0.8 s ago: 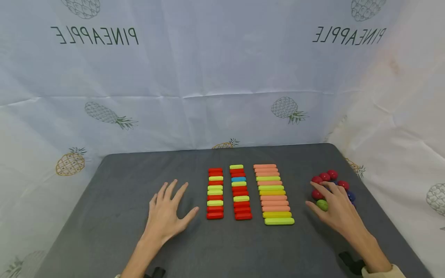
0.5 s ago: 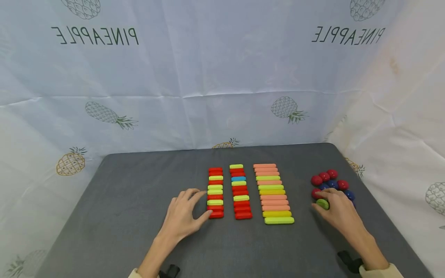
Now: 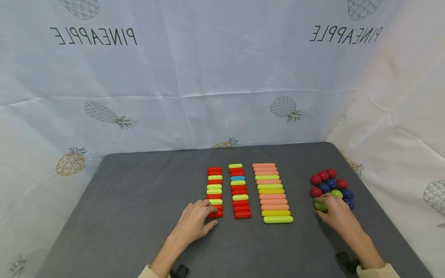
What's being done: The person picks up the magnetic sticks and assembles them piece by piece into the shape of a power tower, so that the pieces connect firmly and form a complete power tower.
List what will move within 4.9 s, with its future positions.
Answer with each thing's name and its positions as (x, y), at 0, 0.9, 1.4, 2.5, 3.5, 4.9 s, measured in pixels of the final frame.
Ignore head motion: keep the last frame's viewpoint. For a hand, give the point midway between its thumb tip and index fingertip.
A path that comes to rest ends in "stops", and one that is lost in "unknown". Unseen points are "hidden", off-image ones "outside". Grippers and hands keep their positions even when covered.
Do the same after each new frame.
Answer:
green magnetic ball: (321, 205) (292, 205) (260, 214) (240, 226) (212, 228) (219, 234)
short red magnetic stick: (216, 215) (215, 221) (227, 223) (232, 232) (226, 223) (233, 230)
dark blue magnetic ball: hidden (344, 212) (344, 212) (344, 212) (345, 210) (258, 225)
left hand: (217, 222) (218, 227) (231, 228) (247, 233) (225, 230) (236, 237)
right hand: (318, 210) (289, 207) (260, 214) (242, 218) (345, 211) (257, 228)

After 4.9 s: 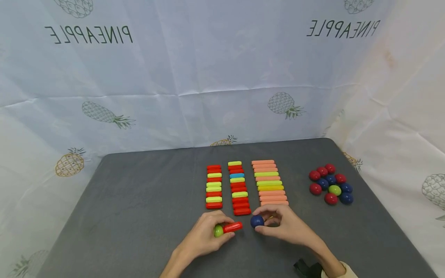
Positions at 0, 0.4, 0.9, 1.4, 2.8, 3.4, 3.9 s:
green magnetic ball: (218, 231) (219, 231) (218, 249) (223, 245) (230, 235) stops
short red magnetic stick: (233, 227) (234, 227) (226, 230) (218, 232) (217, 227) (217, 233) (217, 233)
dark blue magnetic ball: (257, 222) (249, 223) (235, 217) (212, 215) (203, 219) (200, 224) (200, 223)
short red magnetic stick: (214, 205) (214, 205) (214, 205) (214, 205) (216, 214) (212, 219) (212, 218)
left hand: (235, 234) (237, 234) (236, 226) (215, 219) (207, 225) (215, 224) (214, 223)
right hand: (257, 225) (247, 226) (235, 219) (221, 206) (213, 220) (211, 220) (308, 179)

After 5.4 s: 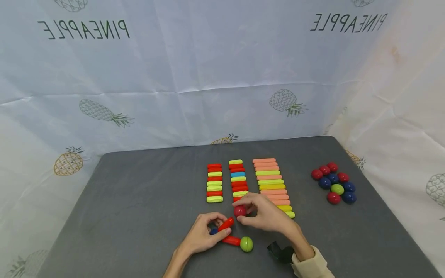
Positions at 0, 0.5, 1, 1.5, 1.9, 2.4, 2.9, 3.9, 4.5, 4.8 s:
green magnetic ball: (246, 244) (245, 242) (233, 241) (229, 235) (230, 234) (230, 236) stops
short red magnetic stick: (232, 241) (229, 241) (217, 243) (215, 241) stops
dark blue magnetic ball: (214, 232) (212, 233) (202, 248) (199, 248) (199, 247) stops
short red magnetic stick: (226, 225) (224, 226) (210, 228) (205, 234) (205, 234) (205, 231) stops
dark red magnetic ball: (240, 211) (234, 214) (216, 215) (211, 214) stops
short yellow-green magnetic stick: (215, 199) (215, 199) (215, 199) (214, 205) (222, 215) (221, 221) stops
short red magnetic stick: (215, 194) (215, 194) (215, 194) (215, 194) (215, 194) (215, 194) (215, 194) (214, 198) (209, 200) (210, 204)
left hand: (230, 230) (230, 224) (219, 220) (212, 218) (212, 217) stops
right hand: (236, 217) (228, 219) (212, 203) (214, 210) (216, 219) (215, 228) (217, 216) (213, 200) (206, 205) (207, 211)

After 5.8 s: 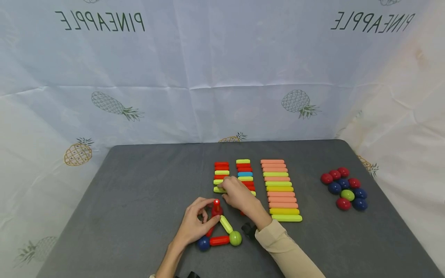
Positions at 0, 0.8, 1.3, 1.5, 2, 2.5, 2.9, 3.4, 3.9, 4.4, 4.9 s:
green magnetic ball: (235, 238) (237, 239) (236, 240) (236, 240) (236, 242) (232, 230) (220, 198) (212, 201) stops
short red magnetic stick: (220, 241) (221, 242) (221, 242) (221, 243) (221, 244) (219, 239) (222, 213) (219, 213) (219, 212) stops
dark blue magnetic ball: (204, 244) (205, 245) (205, 245) (205, 245) (205, 247) (204, 248) (224, 229) (228, 227) stops
dark red magnetic ball: (217, 212) (218, 212) (217, 212) (216, 212) (217, 214) (207, 213) (196, 217) (195, 225) stops
short yellow-green magnetic stick: (226, 224) (227, 225) (225, 224) (226, 225) (226, 226) (219, 221) (208, 208) (205, 214) stops
short red magnetic stick: (217, 205) (217, 206) (215, 206) (215, 206) (216, 209) (205, 208) (193, 213) (193, 223) stops
short yellow-green magnetic stick: (219, 189) (222, 188) (232, 224) (236, 233) (237, 236) (232, 225) (218, 193) (211, 196) stops
short yellow-green magnetic stick: (218, 181) (218, 181) (218, 181) (218, 181) (218, 181) (218, 181) (218, 181) (219, 189) (218, 182) (224, 217) (225, 219)
left hand: (219, 212) (220, 213) (219, 213) (219, 213) (220, 216) (209, 218) (200, 222) (200, 232) stops
right hand: (220, 195) (218, 194) (228, 231) (234, 240) (234, 247) (229, 233) (222, 191) (218, 190) (213, 186) (220, 224) (221, 227)

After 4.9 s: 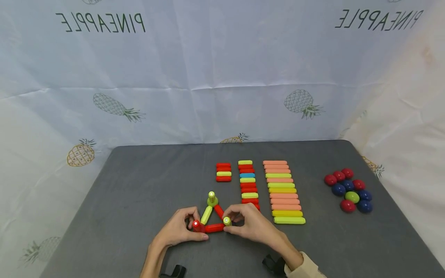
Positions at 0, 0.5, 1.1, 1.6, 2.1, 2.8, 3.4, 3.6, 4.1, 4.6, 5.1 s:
dark red magnetic ball: (348, 206) (348, 206) (348, 206) (348, 206) (347, 210) (302, 186) (236, 183) (222, 184) (211, 189) stops
right hand: (223, 229) (224, 229) (253, 212) (332, 201) (345, 212) (299, 189) (232, 188) (218, 188) (204, 193) stops

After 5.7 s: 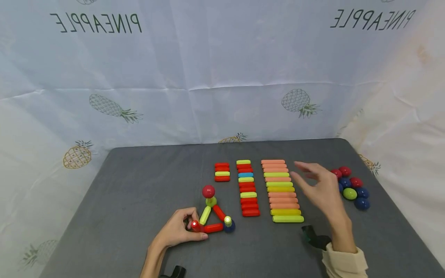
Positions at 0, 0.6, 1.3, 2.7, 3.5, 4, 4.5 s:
dark blue magnetic ball: (362, 203) (363, 202) (371, 197) (200, 214) (193, 220) stops
right hand: (296, 172) (370, 202) (372, 195) (196, 220) (186, 227) (187, 227) (207, 206)

